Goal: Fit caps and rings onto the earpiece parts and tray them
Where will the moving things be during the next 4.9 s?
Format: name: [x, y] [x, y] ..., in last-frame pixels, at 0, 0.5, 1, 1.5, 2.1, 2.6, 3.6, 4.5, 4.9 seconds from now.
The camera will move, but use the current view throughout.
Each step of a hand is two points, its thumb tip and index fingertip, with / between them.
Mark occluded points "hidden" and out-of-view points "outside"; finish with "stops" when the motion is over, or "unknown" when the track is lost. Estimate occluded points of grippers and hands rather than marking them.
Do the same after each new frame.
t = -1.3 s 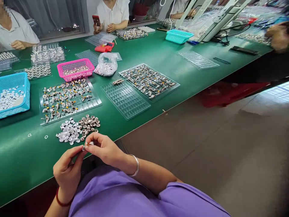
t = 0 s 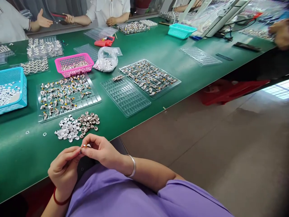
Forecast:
white earpiece body with yellow part: [87, 146] [87, 146] [86, 150] [87, 151] [90, 150] [92, 150] [99, 139] [92, 144] [92, 145]
small round metallic cap: [81, 151] [82, 147] [82, 149] [81, 151] [83, 152] [87, 152] [78, 136] [86, 148] [86, 148]
left hand: [81, 153]/[80, 153] [83, 149]/[80, 146] [85, 150]/[81, 149] [82, 152]/[82, 147] [83, 154]/[81, 148] [88, 155]/[87, 153] [85, 132]/[86, 133] [87, 151]/[82, 144] [85, 151]/[81, 147]
right hand: [79, 152]/[84, 148] [87, 153]/[85, 144] [85, 159]/[84, 149] [87, 161]/[86, 149] [90, 159]/[90, 148] [87, 159]/[90, 151] [97, 140]/[99, 140] [88, 149]/[91, 148] [89, 150]/[91, 149]

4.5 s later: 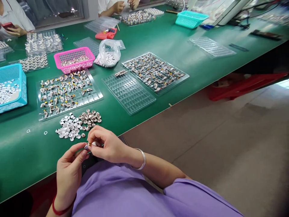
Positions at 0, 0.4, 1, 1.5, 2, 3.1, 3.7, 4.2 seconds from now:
white earpiece body with yellow part: [93, 144] [93, 144] [92, 144] [93, 144] [90, 155] [100, 163] [100, 160] [101, 158]
small round metallic cap: [87, 148] [87, 148] [87, 150] [87, 150] [86, 158] hidden hidden [95, 160]
left hand: [88, 152]/[83, 144] [86, 151]/[82, 146] [86, 153]/[80, 148] [89, 156]/[82, 148] [87, 161]/[86, 154] [103, 166]/[101, 155] [103, 164]/[100, 156] [97, 165]/[94, 158]
right hand: [89, 149]/[92, 148] [90, 150]/[92, 149] [86, 152]/[89, 146] [83, 152]/[90, 146] [87, 160]/[89, 153] [100, 165]/[98, 162] [101, 162]/[98, 162] [95, 166]/[97, 159]

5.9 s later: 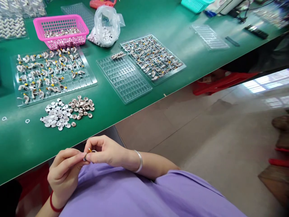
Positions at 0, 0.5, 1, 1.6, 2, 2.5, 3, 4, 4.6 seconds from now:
white earpiece body with yellow part: [92, 151] [85, 151] [84, 150] [85, 152] [85, 149] [84, 151] [83, 151] [88, 151] [87, 159]
small round metallic cap: [85, 158] [78, 152] [78, 148] [80, 145] [82, 143] [81, 143] [83, 146] hidden hidden
left hand: [84, 157]/[86, 154] [78, 155]/[75, 149] [77, 151]/[79, 142] [78, 155]/[79, 151] [83, 154]/[84, 148] [78, 153]/[80, 149] [82, 155]/[80, 151] [80, 159]/[81, 157] [84, 156]/[80, 157]
right hand: [82, 162]/[87, 157] [88, 162]/[84, 149] [83, 160]/[82, 148] [82, 163]/[85, 148] [79, 164]/[82, 148] [83, 160]/[80, 147] [81, 161]/[83, 148] [82, 160]/[83, 153] [86, 156]/[83, 158]

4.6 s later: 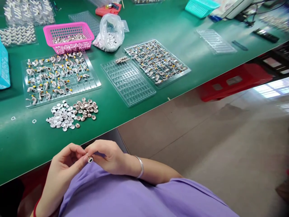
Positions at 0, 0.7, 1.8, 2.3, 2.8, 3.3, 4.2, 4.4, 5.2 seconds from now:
white earpiece body with yellow part: [90, 159] [93, 155] [89, 155] [88, 155] [88, 155] [88, 155] [89, 157] [90, 155] [92, 153]
left hand: [88, 156]/[84, 157] [87, 158]/[89, 154] [89, 159]/[88, 154] [88, 157]/[88, 154] [90, 159]/[89, 158] [90, 159]/[90, 159] [91, 159]/[90, 161] [93, 158]/[92, 160] [93, 155]/[96, 159]
right hand: [89, 156]/[87, 158] [89, 170]/[88, 155] [92, 157]/[88, 158] [91, 158]/[87, 156] [92, 157]/[86, 155] [93, 157]/[86, 155] [94, 158]/[87, 157] [93, 159]/[91, 154] [94, 155]/[94, 151]

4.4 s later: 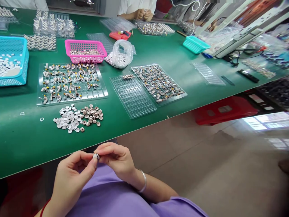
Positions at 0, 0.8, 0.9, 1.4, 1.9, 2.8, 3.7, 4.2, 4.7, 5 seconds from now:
left hand: [98, 160]/[96, 162] [99, 158]/[100, 162] [99, 158]/[100, 162] [100, 157]/[101, 162] [99, 160]/[100, 163] [97, 164]/[100, 162] stops
right hand: [98, 161]/[97, 155] [99, 158]/[100, 153] [99, 158]/[100, 153] [99, 159]/[100, 154] [99, 158]/[98, 155] [101, 160]/[98, 159] [103, 161]/[97, 160] [104, 162]/[98, 162] [107, 161]/[97, 164] [102, 166]/[100, 164]

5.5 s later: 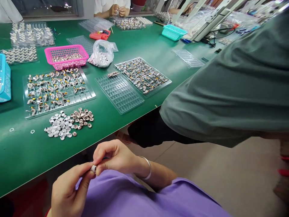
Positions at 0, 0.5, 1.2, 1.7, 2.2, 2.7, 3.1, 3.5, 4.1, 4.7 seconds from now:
white earpiece body with yellow part: [93, 169] [92, 169] [92, 169] [88, 175] [91, 182] [90, 174] [92, 169] [93, 169] [86, 165] [86, 158]
left hand: [90, 172]/[95, 167] [89, 173]/[94, 168] [88, 174]/[91, 169] [87, 177]/[89, 177] unknown
right hand: [95, 176]/[96, 166] [95, 177]/[96, 164] [93, 173]/[94, 164] [86, 178]/[91, 174] [87, 167]/[96, 169] [90, 175]/[96, 179] [93, 173]/[101, 175] [95, 172]/[99, 175] [88, 172]/[93, 172] [84, 168]/[84, 159]

